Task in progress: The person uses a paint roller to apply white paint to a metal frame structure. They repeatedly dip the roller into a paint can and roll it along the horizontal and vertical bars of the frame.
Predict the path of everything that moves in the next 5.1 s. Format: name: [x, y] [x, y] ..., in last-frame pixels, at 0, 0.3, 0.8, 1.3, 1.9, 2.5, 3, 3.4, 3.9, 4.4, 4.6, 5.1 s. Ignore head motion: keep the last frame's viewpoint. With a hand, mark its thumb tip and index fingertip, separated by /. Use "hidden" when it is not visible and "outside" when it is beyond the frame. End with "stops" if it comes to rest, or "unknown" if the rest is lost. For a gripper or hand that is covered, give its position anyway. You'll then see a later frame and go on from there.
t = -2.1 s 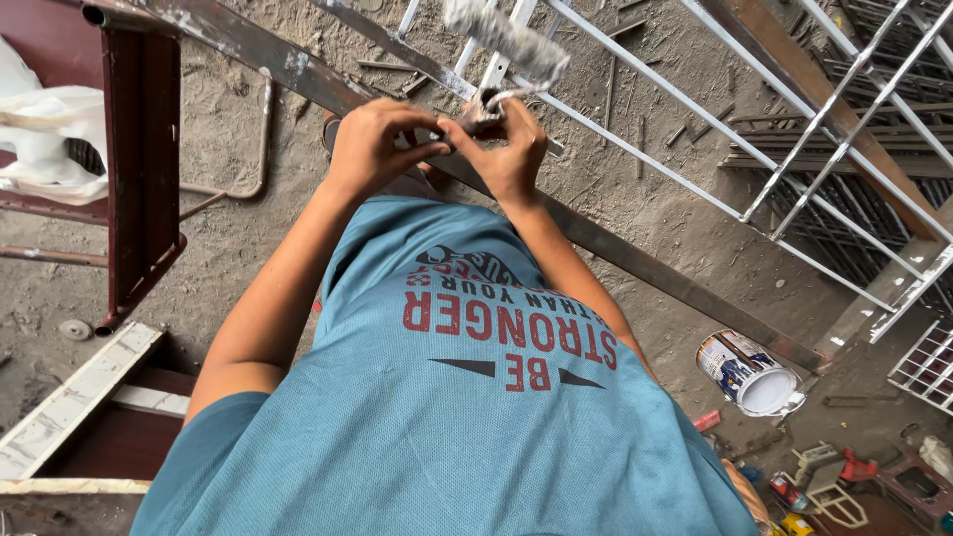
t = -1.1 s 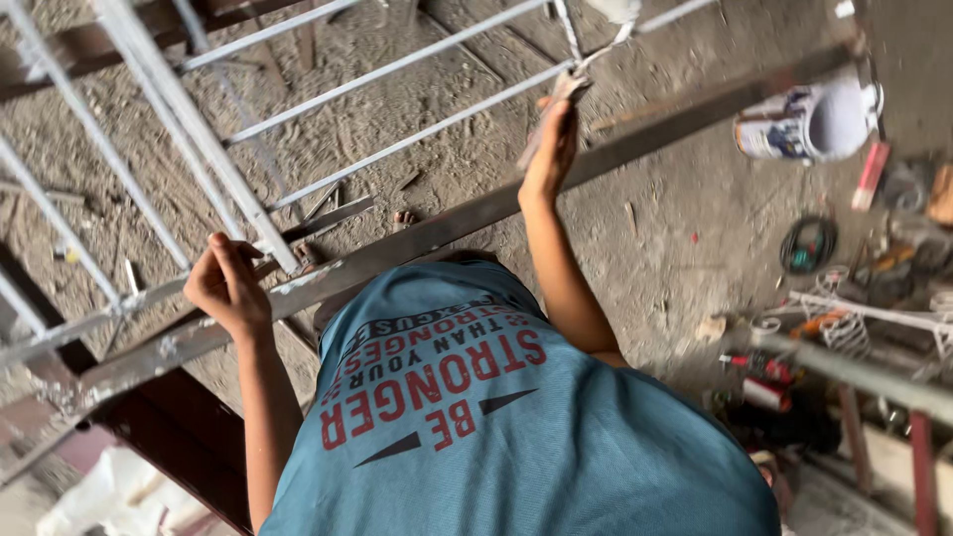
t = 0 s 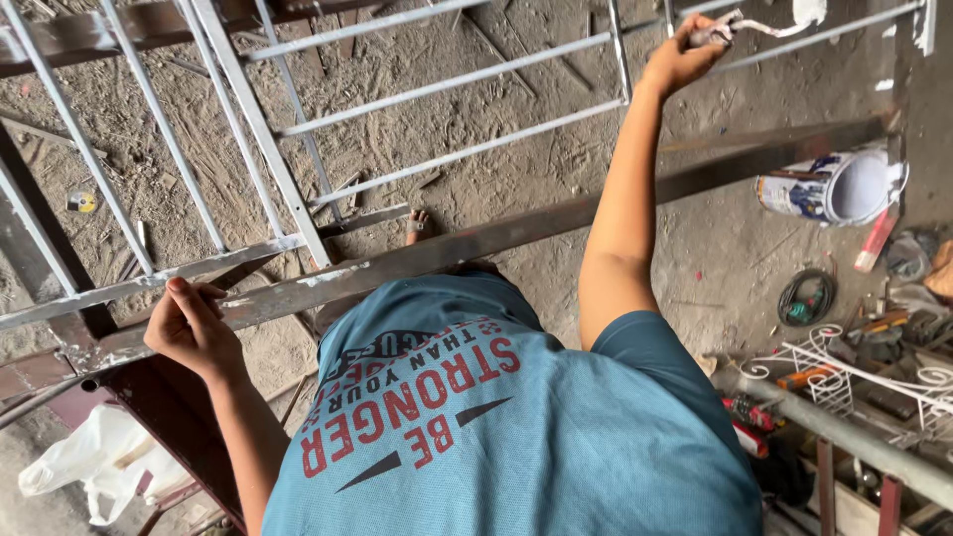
small paint roller: [752, 25] [749, 14] [764, 7] outside outside [561, 147] [397, 216] [345, 133] [382, 207] [322, 90] [357, 162] [417, 239]
left hand: [169, 283]/[217, 299] [141, 255]/[192, 273] [130, 211]/[178, 235] [117, 279]/[152, 292] [199, 241]/[217, 264] [192, 213]/[192, 200] [163, 232]/[153, 217] [153, 225]/[150, 213] [160, 207]/[163, 199] [145, 239]/[148, 229] [158, 230]/[162, 220] [192, 201]/[194, 193]
right hand: [695, 9]/[709, 12] [698, 6]/[720, 10] [722, 1]/[720, 21] [733, 0]/[735, 22] outside [528, 195]/[540, 179] [390, 272]/[408, 253] [347, 184]/[369, 172] [380, 259]/[397, 247] [323, 128]/[341, 121] [359, 213]/[379, 203] [398, 299]/[413, 288]

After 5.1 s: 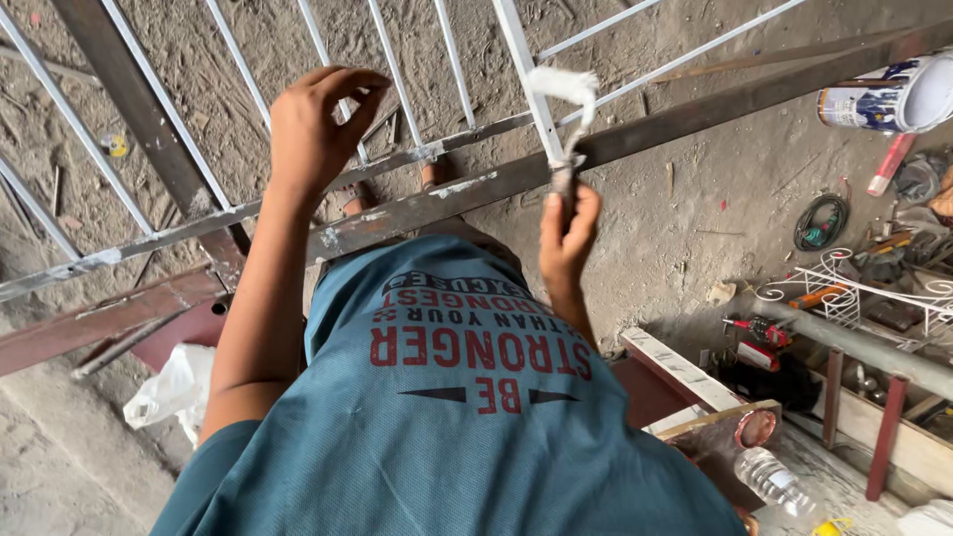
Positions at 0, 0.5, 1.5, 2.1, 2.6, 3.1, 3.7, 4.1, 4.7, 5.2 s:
small paint roller: [573, 134] [499, 19] outside outside outside outside outside outside outside outside
left hand: [379, 94]/[382, 85] [334, 111]/[337, 102] [270, 129]/[271, 118] [251, 144]/[247, 131] [250, 138]/[246, 127] [259, 124]/[257, 111] [257, 144]/[252, 131] [278, 140]/[275, 127] [298, 140]/[293, 125] [282, 186]/[263, 171]
right hand: [553, 197]/[565, 185] [498, 81]/[509, 75] outside outside outside outside outside outside outside outside

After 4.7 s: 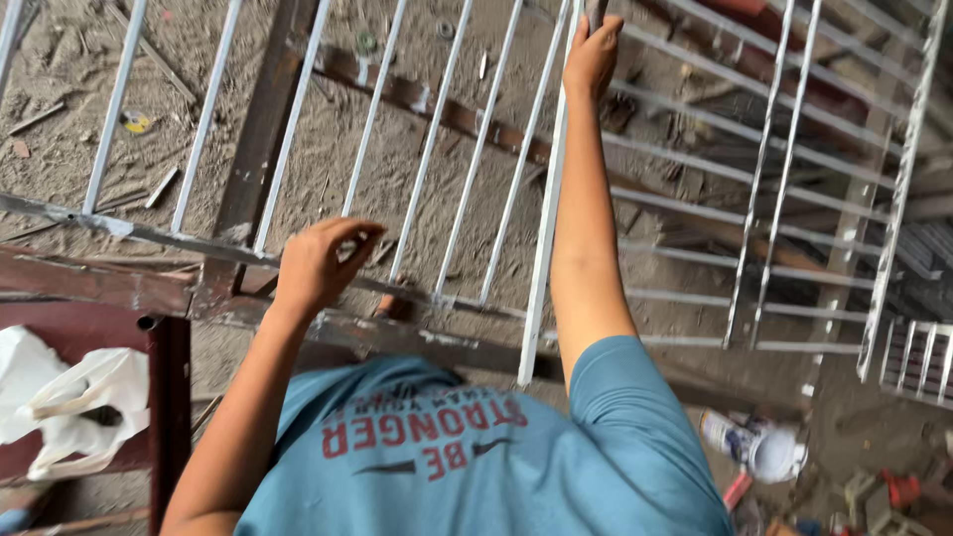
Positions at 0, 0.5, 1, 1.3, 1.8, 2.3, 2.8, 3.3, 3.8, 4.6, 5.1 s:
small paint roller: [597, 10] outside outside outside [572, 126] [610, 317] [627, 400] [680, 467] [667, 499] [754, 419] [778, 372]
left hand: [375, 239]/[379, 228] [334, 260]/[331, 242] [387, 234]/[376, 227] [397, 214]/[388, 204] [362, 229]/[349, 223] [404, 227]/[408, 219] [474, 296]/[485, 287] [582, 436]/[594, 426] [640, 472]/[641, 464] [731, 400]/[731, 396] [738, 402]/[736, 398]
right hand: [587, 13]/[604, 19] outside outside [588, 14]/[609, 11] [558, 169]/[575, 170] [586, 346]/[597, 345] [606, 426]/[617, 426] [649, 486]/[675, 498] [643, 521]/[662, 528] [761, 454]/[779, 442] [796, 390]/[803, 376]

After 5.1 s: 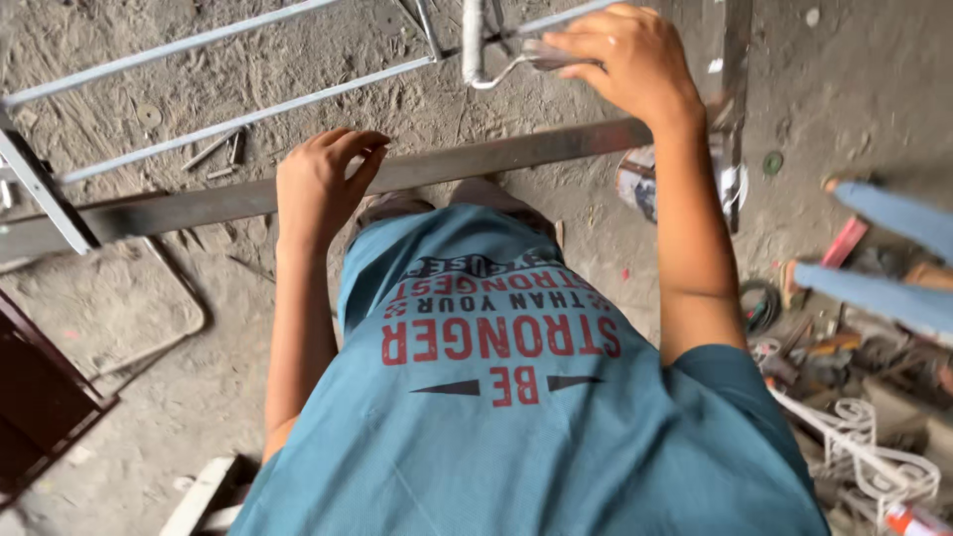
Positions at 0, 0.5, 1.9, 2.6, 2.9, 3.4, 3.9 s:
small paint roller: [506, 57] [505, 36] outside outside outside outside outside
left hand: [382, 147]/[382, 141] [406, 170]/[400, 163] [344, 127]/[339, 123] [360, 141]/[351, 127] [368, 133]/[360, 119] [352, 100]/[348, 89] [358, 18]/[355, 7]
right hand: [562, 74]/[551, 39] [556, 37]/[539, 5] outside outside unknown

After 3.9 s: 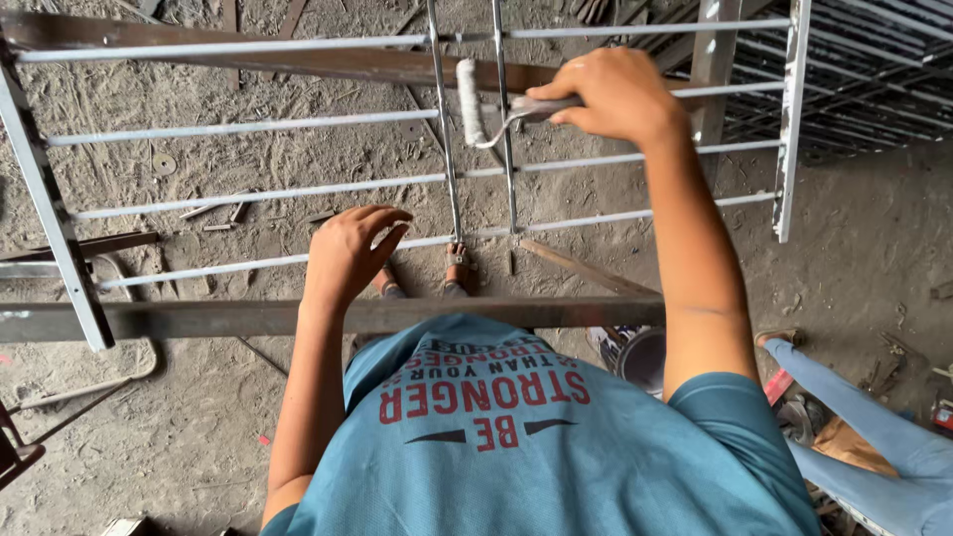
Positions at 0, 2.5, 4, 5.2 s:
small paint roller: [503, 112] hidden [536, 259] [446, 142]
left hand: [405, 226]/[404, 214] [374, 185]/[373, 178] [388, 240]/[387, 237] [363, 295]/[362, 286]

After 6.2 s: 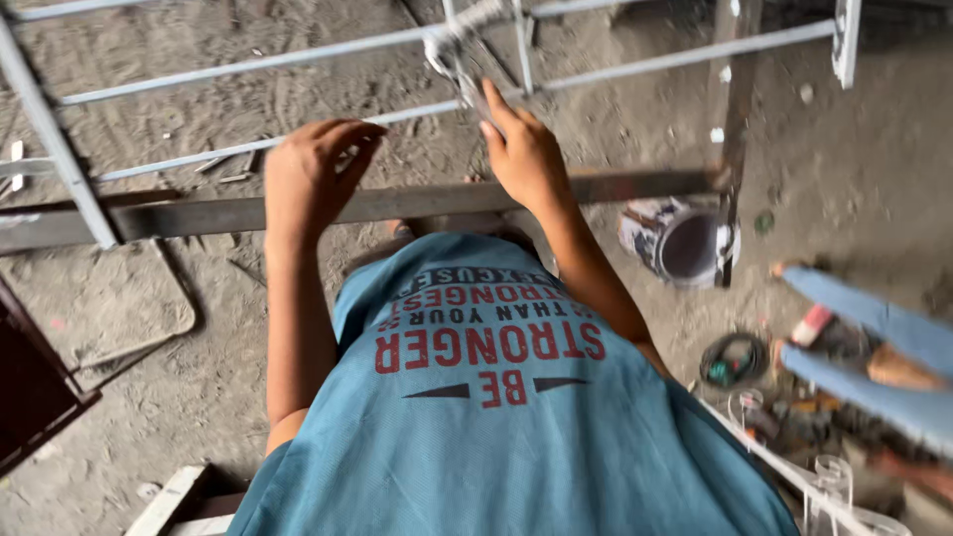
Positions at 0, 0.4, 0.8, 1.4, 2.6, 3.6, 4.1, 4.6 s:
small paint roller: [462, 71] [500, 172] [534, 168] [591, 180] [571, 139] [687, 105] [678, 103] [655, 68]
left hand: [375, 140]/[375, 134] [372, 162]/[377, 154] [430, 153]/[431, 153] [425, 145]/[431, 143] [379, 108]/[383, 106] [456, 59]/[451, 60] [483, 63]/[485, 62] [426, 58]/[423, 59]
right hand: [486, 131]/[488, 81] [520, 229]/[530, 193] [521, 249]/[545, 217] [547, 250]/[579, 217] [535, 218]/[561, 180] [636, 184]/[673, 153] [630, 177]/[667, 153] [615, 144]/[643, 122]

